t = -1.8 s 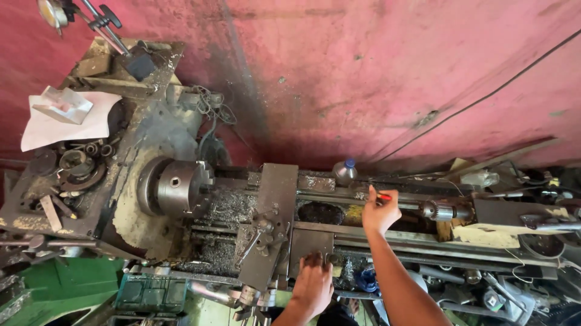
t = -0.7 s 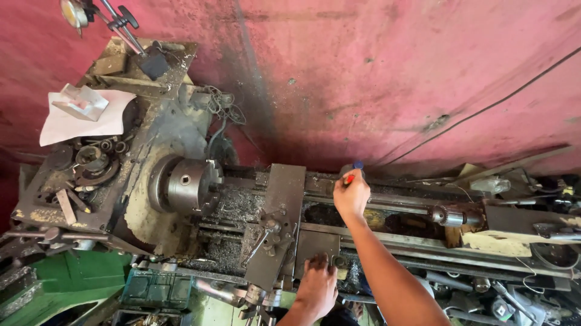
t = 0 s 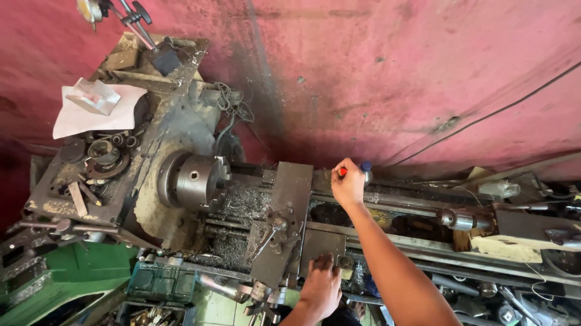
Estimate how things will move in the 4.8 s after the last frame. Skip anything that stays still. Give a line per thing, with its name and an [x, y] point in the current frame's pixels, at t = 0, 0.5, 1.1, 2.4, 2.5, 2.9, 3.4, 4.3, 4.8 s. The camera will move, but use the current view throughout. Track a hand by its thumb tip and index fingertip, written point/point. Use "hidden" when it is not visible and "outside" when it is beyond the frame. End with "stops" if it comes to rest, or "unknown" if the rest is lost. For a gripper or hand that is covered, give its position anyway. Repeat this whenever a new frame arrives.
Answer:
small paintbrush with red-tipped handle: [339, 176] [326, 180] [326, 181] [329, 165] [322, 174] [327, 193] [333, 200] [363, 185] [345, 186]
left hand: [343, 290]/[338, 263] [342, 291]/[338, 265] [339, 291]/[337, 269] [336, 282]/[336, 266] [335, 280]/[338, 266] [338, 286]/[336, 268] [327, 239]/[330, 214] [342, 213]/[326, 197] [340, 218]/[331, 204]
right hand: [338, 174]/[335, 172] [327, 178]/[327, 175] [326, 177]/[326, 176] [335, 161]/[327, 159] [324, 172]/[318, 168] [331, 194]/[326, 194] [338, 200]/[331, 201] [357, 185]/[360, 188] [341, 186]/[344, 189]

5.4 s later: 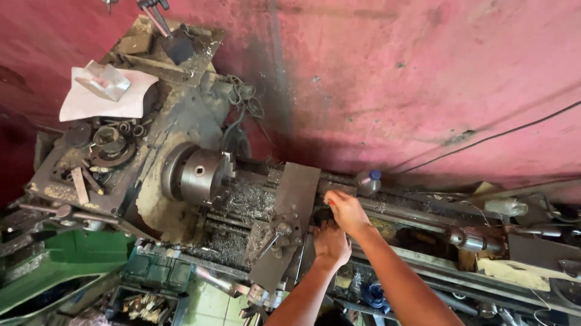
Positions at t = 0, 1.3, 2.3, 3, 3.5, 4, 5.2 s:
small paintbrush with red-tipped handle: [329, 202] [343, 208] [388, 204] [384, 203] [389, 210] [389, 215] [403, 215]
left hand: [349, 238]/[338, 224] [345, 242]/[337, 230] [352, 217]/[341, 194] [355, 225]/[349, 208] [352, 230]/[346, 216] [348, 237]/[342, 226] [357, 255]/[352, 238]
right hand: [335, 203]/[328, 203] [352, 213]/[342, 211] [391, 203]/[393, 203] [388, 197]/[388, 202] [390, 206]/[390, 207] [391, 208]/[392, 213] [409, 205]/[411, 206]

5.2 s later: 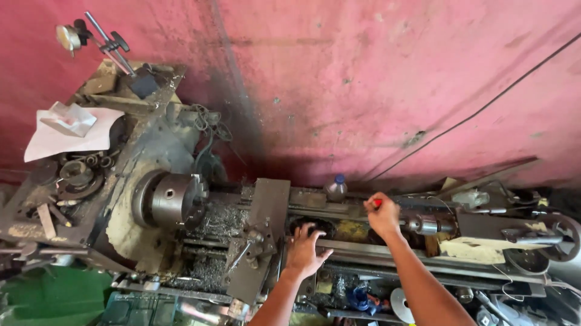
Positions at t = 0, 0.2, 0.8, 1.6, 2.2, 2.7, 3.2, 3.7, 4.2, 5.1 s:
small paintbrush with red-tipped handle: [369, 207] [381, 191] [376, 190] [378, 188] [371, 189] [364, 189] [350, 188] [313, 195] [318, 201] [329, 189]
left hand: [330, 249]/[323, 235] [318, 247]/[325, 225] [323, 242]/[321, 226] [328, 241]/[327, 229] [330, 241]/[323, 237] [325, 240]/[321, 236] [321, 228]/[308, 214] [323, 237]/[318, 232] [316, 240]/[315, 224] [323, 286]/[327, 270]
right hand: [372, 197]/[374, 198] [389, 191]/[384, 185] [380, 192]/[379, 190] [384, 188]/[380, 186] [369, 186]/[374, 188] [358, 184]/[366, 186] [345, 184]/[354, 187] [303, 197]/[308, 195] [315, 202]/[316, 202] [323, 181]/[324, 187]

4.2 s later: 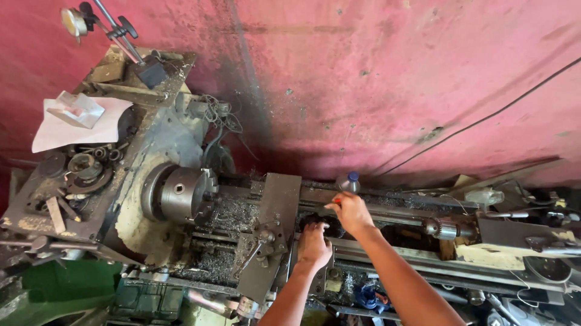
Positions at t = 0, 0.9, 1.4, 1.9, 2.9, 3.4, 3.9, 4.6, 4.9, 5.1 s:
small paintbrush with red-tipped handle: [332, 205] [345, 192] [341, 189] [323, 193] [317, 211] [340, 206] [353, 212] [349, 213] [368, 213] [360, 205]
left hand: [329, 244]/[328, 227] [336, 295]/[341, 278] [311, 311]/[312, 281] [311, 311]/[314, 286] [313, 309]/[312, 288] [318, 309]/[318, 285] [346, 269]/[336, 251] [331, 221]/[317, 211] [343, 232]/[338, 227] [335, 234]/[337, 219]
right hand: [329, 205]/[331, 205] [339, 184]/[340, 190] [337, 178]/[340, 186] [321, 189]/[324, 191] [330, 218]/[320, 216] [348, 209]/[337, 212] [361, 217]/[348, 214] [349, 215]/[345, 215] [373, 221]/[368, 215] [359, 209]/[356, 206]

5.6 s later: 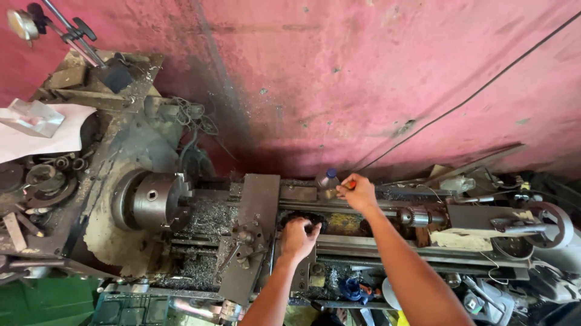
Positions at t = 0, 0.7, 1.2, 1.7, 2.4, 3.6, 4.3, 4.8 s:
small paintbrush with red-tipped handle: [340, 189] [327, 193] [339, 197] [357, 194] [351, 194] [347, 204] [364, 198] [363, 195]
left hand: [318, 228]/[314, 229] [315, 249]/[311, 241] [317, 242]/[308, 215] [336, 225]/[327, 215] [303, 218]/[299, 207] [318, 228]/[309, 213] [321, 256]/[318, 242] [317, 263]/[315, 253]
right hand: [335, 192]/[338, 187] [336, 203]/[327, 203] [342, 199]/[339, 198] [359, 196]/[359, 194] [352, 195]/[351, 193] [350, 203]/[358, 204] [368, 193]/[375, 193] [382, 193]/[384, 190]

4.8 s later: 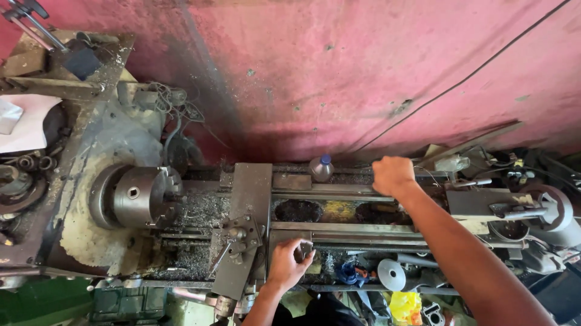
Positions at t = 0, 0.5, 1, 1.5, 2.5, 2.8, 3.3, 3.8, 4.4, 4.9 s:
small paintbrush with red-tipped handle: [361, 182] [360, 179] [360, 176] [370, 183] [385, 180] [379, 179] [364, 177] [337, 189] [351, 192] [344, 192]
left hand: [313, 254]/[312, 244] [312, 253]/[310, 244] [312, 256]/[311, 247] [312, 256]/[311, 247] [310, 253]/[309, 245] [310, 253]/[310, 243] [308, 254]/[307, 243] [304, 257]/[304, 248] [307, 266]/[306, 257] [303, 271]/[302, 250]
right hand: [380, 179]/[382, 176] [384, 175]/[390, 172] [363, 172]/[365, 175] [374, 182]/[378, 180] [391, 177]/[398, 176] [385, 179]/[379, 180] [373, 177]/[366, 176] [340, 183]/[342, 185] [356, 191]/[364, 196] [349, 190]/[354, 194]

